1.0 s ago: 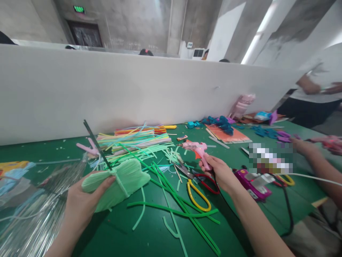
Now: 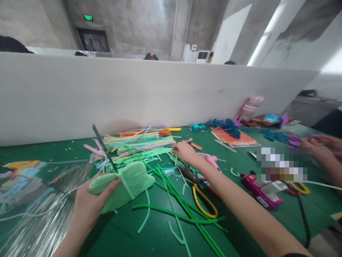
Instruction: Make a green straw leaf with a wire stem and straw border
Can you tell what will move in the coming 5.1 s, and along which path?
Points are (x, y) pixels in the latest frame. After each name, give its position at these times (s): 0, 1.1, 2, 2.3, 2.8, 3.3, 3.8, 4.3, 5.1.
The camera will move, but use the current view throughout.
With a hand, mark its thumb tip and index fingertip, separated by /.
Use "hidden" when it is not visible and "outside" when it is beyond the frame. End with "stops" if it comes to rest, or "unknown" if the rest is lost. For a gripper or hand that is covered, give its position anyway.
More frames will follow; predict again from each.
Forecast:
light green pipe-cleaner leaf with wire stem: (126, 184) (125, 184) (125, 185) (124, 192) (131, 196) stops
bundle of multicolored pipe cleaners: (145, 133) (145, 133) (145, 133) (141, 130) (135, 132) (146, 121) (153, 142) (151, 144) (151, 146)
left hand: (119, 178)/(113, 177) (114, 174)/(109, 169) (121, 173)/(120, 170) (124, 169)/(121, 169) (118, 174)/(111, 185) (116, 135)/(116, 137) (137, 146)/(141, 146) (135, 149)/(144, 149) (134, 152)/(143, 151)
right hand: (170, 150)/(171, 145) (194, 187)/(200, 190) (176, 192)/(180, 189) (146, 138)/(147, 133) (136, 132)/(137, 130) (142, 132)/(142, 121) (149, 141)/(146, 136) (146, 144)/(143, 138) (147, 146)/(143, 140)

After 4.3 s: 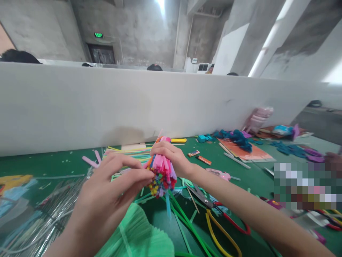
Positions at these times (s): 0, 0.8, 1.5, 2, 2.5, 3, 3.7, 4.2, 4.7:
bundle of multicolored pipe cleaners: (162, 170) (162, 171) (160, 171) (166, 152) (167, 144) (165, 144) (172, 135) (175, 127) (166, 129)
single green pipe cleaner: hidden hidden hidden hidden (115, 145) (117, 161) (69, 204) (113, 196) (119, 220)
orange pipe cleaner: hidden hidden hidden hidden (116, 149) (126, 167) (101, 195) (134, 168) (147, 157)
left hand: (143, 176)/(153, 176) (141, 180)/(152, 178) (137, 177)/(144, 174) unknown
right hand: (154, 164)/(150, 157) (154, 166)/(149, 158) (153, 166)/(149, 159) (164, 151)/(160, 143) (170, 144)/(163, 137) (166, 145)/(160, 139) (170, 137)/(163, 131) (174, 129)/(168, 121) (165, 132)/(160, 124)

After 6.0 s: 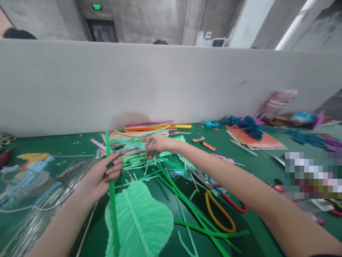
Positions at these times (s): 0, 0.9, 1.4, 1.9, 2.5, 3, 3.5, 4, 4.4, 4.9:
single green pipe cleaner: (112, 193) (123, 156) (117, 178) (87, 190) (147, 191) hidden hidden hidden hidden hidden
bunch of green pipe cleaners: (184, 203) (184, 203) (185, 206) (187, 206) (166, 183) (142, 183) (139, 184) (129, 186) (83, 202) (80, 204)
curved green pipe cleaner: (206, 231) (206, 231) (206, 231) (206, 231) (206, 231) (206, 231) (206, 231) (206, 231) (219, 244) (168, 160)
left hand: (119, 155)/(123, 153) (116, 136)/(120, 134) (99, 135)/(105, 134) (76, 143)/(81, 136) (139, 149)/(148, 145) (134, 142)/(151, 140) (145, 146)/(156, 145) (122, 140)/(125, 144) (72, 129)/(74, 132) (81, 134)/(79, 134)
right hand: (145, 150)/(145, 152) (142, 176)/(142, 166) (168, 191)/(177, 193) (175, 192)/(183, 194) (152, 162)/(159, 167) (136, 175)/(147, 179) (132, 174)/(152, 175) (151, 211)/(163, 198) (185, 225)/(186, 225) (190, 156)/(195, 161)

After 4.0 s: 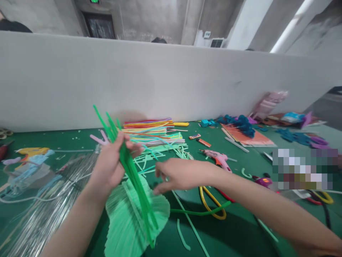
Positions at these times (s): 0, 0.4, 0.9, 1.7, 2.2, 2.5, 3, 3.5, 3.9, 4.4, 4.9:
bunch of green pipe cleaners: (131, 171) (89, 187) (87, 187) (111, 181) (108, 178) (130, 182) (139, 173) (155, 188) (108, 219) (63, 225) (77, 197)
curved green pipe cleaner: (197, 213) (209, 224) (165, 150) (166, 171) (166, 174) (152, 182) (152, 226) hidden hidden hidden hidden
left hand: (122, 134)/(125, 137) (74, 122)/(76, 125) (83, 128)/(81, 127) (139, 141)/(139, 147) (126, 133)/(120, 143) (132, 132)/(136, 137) (139, 138)/(140, 157) (154, 153)/(148, 168) (122, 162)/(108, 179) (90, 175)/(80, 162) (129, 189)/(123, 187)
right hand: (150, 197)/(160, 187) (180, 211)/(181, 212) (185, 147)/(190, 152) (155, 161)/(161, 169) (157, 160)/(162, 173) (142, 170)/(151, 175) (142, 197)/(150, 164) (160, 217)/(157, 203) outside outside/(132, 217) (156, 195)/(153, 182)

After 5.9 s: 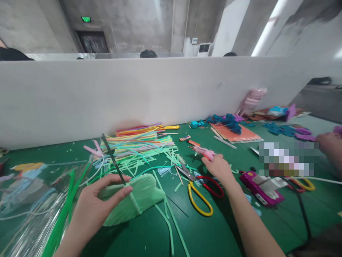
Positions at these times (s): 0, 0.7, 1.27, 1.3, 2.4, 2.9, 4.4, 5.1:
light green pipe-cleaner leaf with wire stem: (134, 198) (132, 197) (144, 196) (145, 194) (147, 191) (147, 191) stops
pink hot glue gun: (206, 153) (182, 154) (188, 156) (189, 155) (184, 158) (184, 158) (186, 157) (187, 158)
left hand: (131, 185)/(126, 180) (132, 189)/(126, 190) (149, 181)/(146, 180) (149, 181)/(146, 179) (151, 180)/(148, 178) (151, 180)/(148, 177) (150, 180)/(146, 178) (146, 180)/(143, 179)
right hand: (205, 157)/(213, 158) (176, 162)/(187, 153) (185, 160)/(194, 153) (185, 161)/(194, 154) (184, 162)/(191, 155) (185, 162)/(191, 156) (186, 161)/(192, 157) (188, 161)/(194, 156)

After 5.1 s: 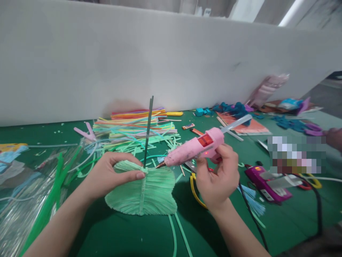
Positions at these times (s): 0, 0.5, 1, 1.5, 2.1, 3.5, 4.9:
light green pipe-cleaner leaf with wire stem: (143, 190) (141, 190) (139, 191) (138, 192) (136, 193) (122, 177) (125, 180)
pink hot glue gun: (197, 148) (197, 148) (197, 148) (197, 148) (197, 148) (183, 150) (173, 145)
left hand: (145, 173)/(141, 170) (142, 173)/(138, 171) (139, 174)/(135, 173) (135, 175)/(131, 176) (133, 176)/(129, 177) (98, 181)/(96, 183) (100, 189)/(98, 187)
right hand: (198, 153)/(208, 148) (199, 152)/(208, 147) (200, 152)/(209, 147) (201, 153)/(209, 147) (200, 151)/(209, 147) (182, 155)/(192, 163) (177, 153)/(188, 164)

